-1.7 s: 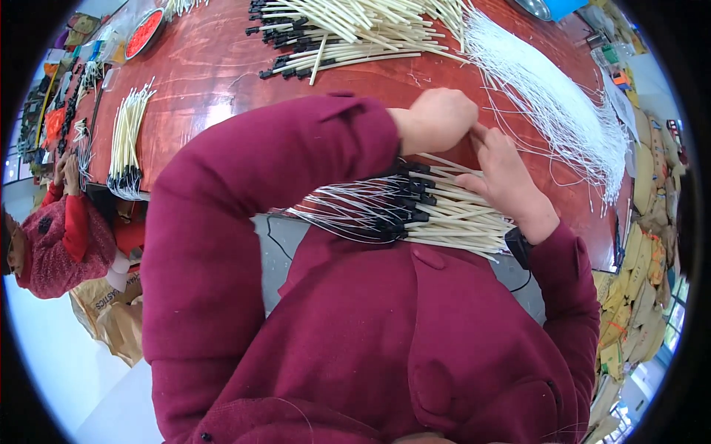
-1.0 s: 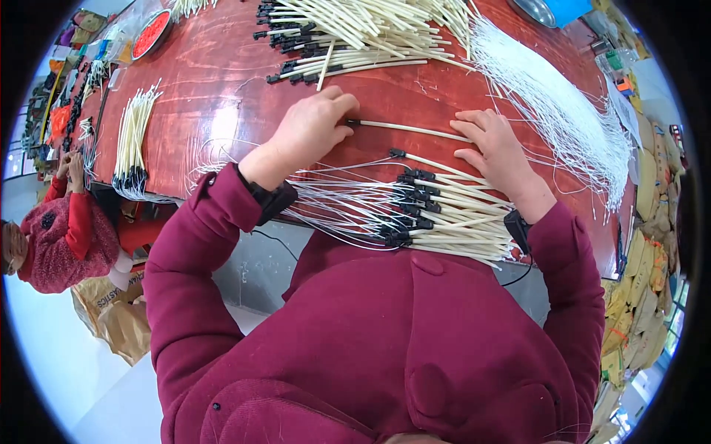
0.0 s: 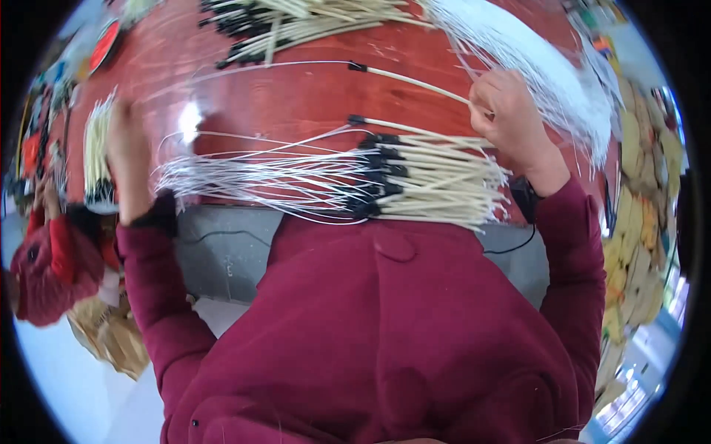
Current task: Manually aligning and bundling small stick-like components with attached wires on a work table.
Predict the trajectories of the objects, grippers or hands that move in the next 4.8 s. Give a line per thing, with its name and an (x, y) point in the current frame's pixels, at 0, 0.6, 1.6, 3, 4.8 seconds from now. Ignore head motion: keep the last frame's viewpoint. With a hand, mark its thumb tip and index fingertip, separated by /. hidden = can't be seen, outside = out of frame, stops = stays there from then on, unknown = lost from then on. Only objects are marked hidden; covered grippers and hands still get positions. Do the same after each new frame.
bundle of cream tubes with black tips and white strings: (411, 180) (411, 180) (495, 340) (486, 257) (64, 374)
cream tube with black tip: (413, 82) (479, 152) hidden hidden hidden
thin white string: (267, 65) (312, 128) hidden hidden hidden
left hand: (140, 104)/(138, 102) (438, 200)/(452, 120) (470, 333)/(472, 322) (443, 275)/(441, 257) unknown
right hand: (481, 106)/(483, 101) (515, 147)/(517, 128) (530, 315)/(533, 302) (484, 258)/(489, 229) (549, 236)/(545, 214)

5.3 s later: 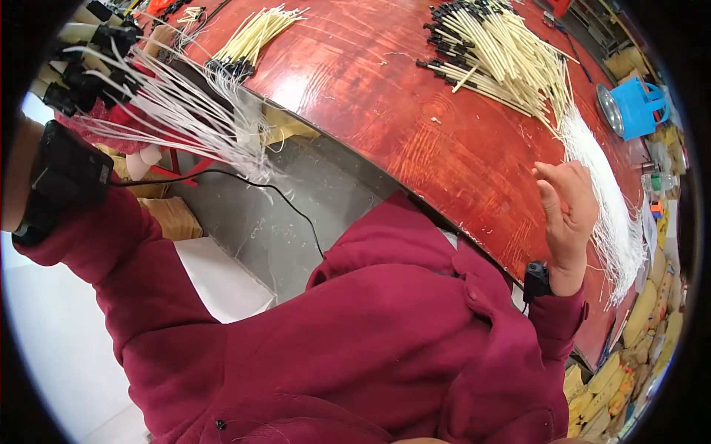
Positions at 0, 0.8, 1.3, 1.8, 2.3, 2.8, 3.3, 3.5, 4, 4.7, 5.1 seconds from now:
bundle of cream tubes with black tips and white strings: (268, 35) (383, 35) (422, 65) (429, 85) (430, 71) (433, 63) (420, 58) (399, 54) (203, 64) (261, 42) (261, 45)
right hand: (542, 178)/(541, 165) (439, 91)/(453, 39) (363, 85)/(376, 39) (353, 99)/(368, 52) (378, 81)/(388, 51) (407, 64)/(401, 51) (392, 66)/(387, 53) (367, 74)/(371, 54) (431, 92)/(420, 87) (404, 169)/(398, 166) (414, 163)/(409, 157)

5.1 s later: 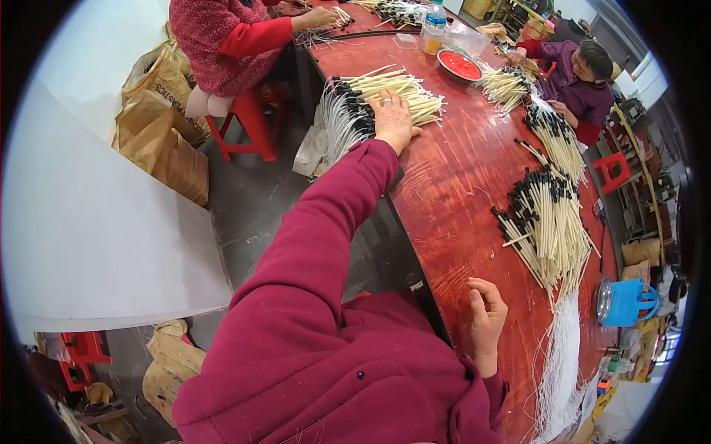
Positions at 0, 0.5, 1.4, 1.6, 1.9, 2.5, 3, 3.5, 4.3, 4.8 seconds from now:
bundle of cream tubes with black tips and white strings: (387, 104) (396, 110) (404, 117) stops
thin white string: hidden hidden hidden (553, 362) (552, 364) (533, 347) (524, 333) (515, 327) (507, 335) (508, 328)
left hand: (420, 132)/(398, 96) (421, 159)/(419, 114) (539, 291)/(544, 281) (544, 350)/(548, 346) (545, 346)/(547, 344) (512, 320)/(514, 320) (511, 295)/(513, 290) (543, 270)/(543, 261) (577, 264)/(583, 267) (502, 269)/(504, 267)
right hand: (473, 291)/(471, 285) (480, 299)/(481, 293) (535, 378)/(548, 370) (542, 378)/(555, 371) (537, 377)/(551, 369) (526, 370)/(542, 359) (523, 370)/(533, 361) (527, 369)/(535, 361) (521, 374)/(529, 366) (524, 369)/(532, 361)

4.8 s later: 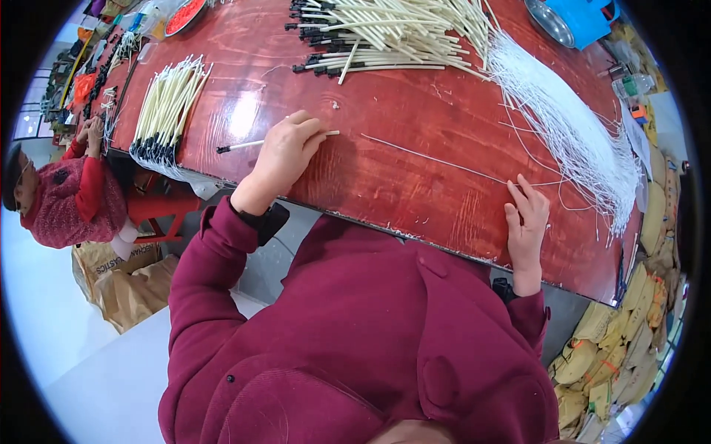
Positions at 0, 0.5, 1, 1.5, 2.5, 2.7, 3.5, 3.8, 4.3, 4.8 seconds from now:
cream tube with black tip: (278, 140) (287, 136) (289, 127) (290, 124) (347, 150) (396, 166) (441, 211) (439, 234) stops
thin white string: (442, 162) (442, 159) (441, 158) (439, 163) (456, 172) (506, 180) (325, 174) (360, 214) stops
thin white string: hidden hidden hidden hidden hidden hidden (525, 183) (525, 183) (491, 179) (463, 172)
left hand: (324, 135)/(325, 129) (337, 138)/(342, 131) (343, 130)/(346, 125) (343, 128)/(345, 124) (393, 160)/(393, 158) (441, 199)/(442, 193) (246, 146)/(240, 145) (288, 140)/(278, 118) (474, 153)/(480, 144) (395, 146)/(384, 142)
right hand: (505, 205)/(510, 184) (503, 203)/(508, 182) (500, 203)/(507, 181) (497, 204)/(505, 180) (475, 213)/(481, 181) (451, 215)/(465, 178) (486, 224)/(490, 222) (512, 214)/(520, 195) (479, 218)/(503, 186) (492, 232)/(512, 187)

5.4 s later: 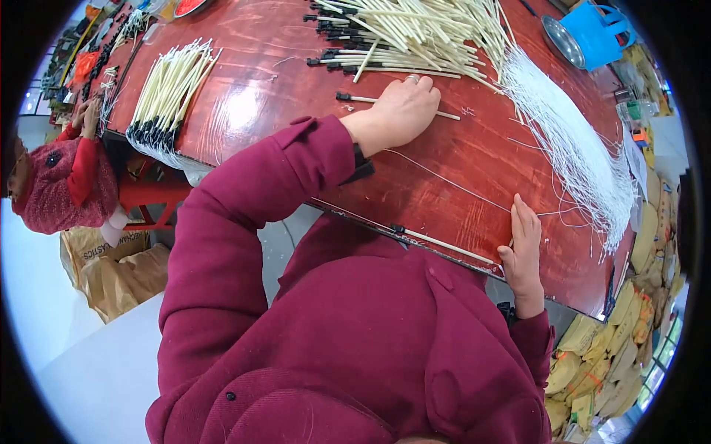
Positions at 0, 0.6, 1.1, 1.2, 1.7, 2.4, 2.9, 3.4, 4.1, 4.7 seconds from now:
cream tube with black tip: (400, 105) (299, 140) (306, 140) (306, 139) (308, 138) (413, 159) (400, 155) (391, 155) (412, 168) (402, 166)
thin white string: (466, 177) (455, 175) (455, 178) (455, 178) (484, 184) (527, 195) (472, 183) (465, 188) (477, 199) (534, 210)
left hand: (423, 106)/(425, 100) (330, 144)/(335, 135) (337, 145)/(339, 139) (337, 143)/(341, 135) (342, 142)/(342, 137) (460, 198)/(462, 192) (390, 155)/(395, 137) (428, 168)/(429, 164) (450, 185)/(453, 183) (446, 185)/(449, 180)

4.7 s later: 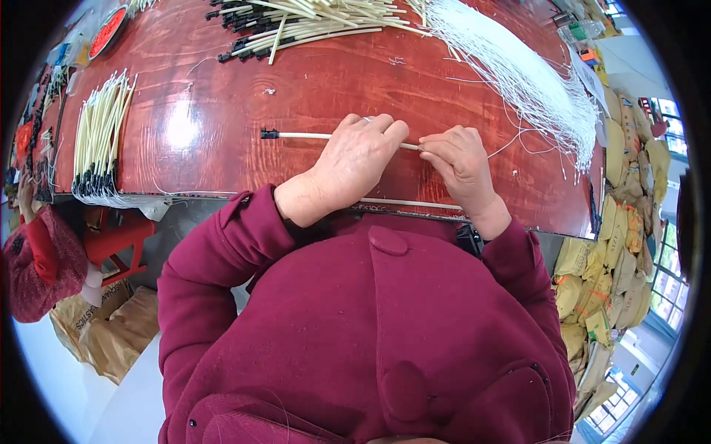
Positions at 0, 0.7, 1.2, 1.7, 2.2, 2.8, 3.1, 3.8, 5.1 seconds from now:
cream tube with black tip: (342, 138) (346, 137) (354, 139) (352, 139) (361, 142) (356, 136) (357, 139) (356, 140) (349, 147)
thin white string: (498, 151) (500, 154) (499, 151) (499, 151) (505, 164) (505, 147) (505, 151) (507, 155) (503, 158)
left hand: (392, 146)/(393, 140) (398, 147)/(399, 141) (406, 153)/(410, 147) (401, 156)/(408, 150) (409, 171)/(419, 163) (410, 147)/(415, 142) (409, 151)/(413, 146) unknown
right hand: (425, 157)/(422, 145) (429, 162)/(427, 150) (430, 161)/(421, 149) (428, 165)/(426, 159) (429, 176)/(427, 164) (432, 164)/(432, 153) (437, 160)/(433, 158) (436, 161)/(436, 154) (418, 169)/(417, 156)

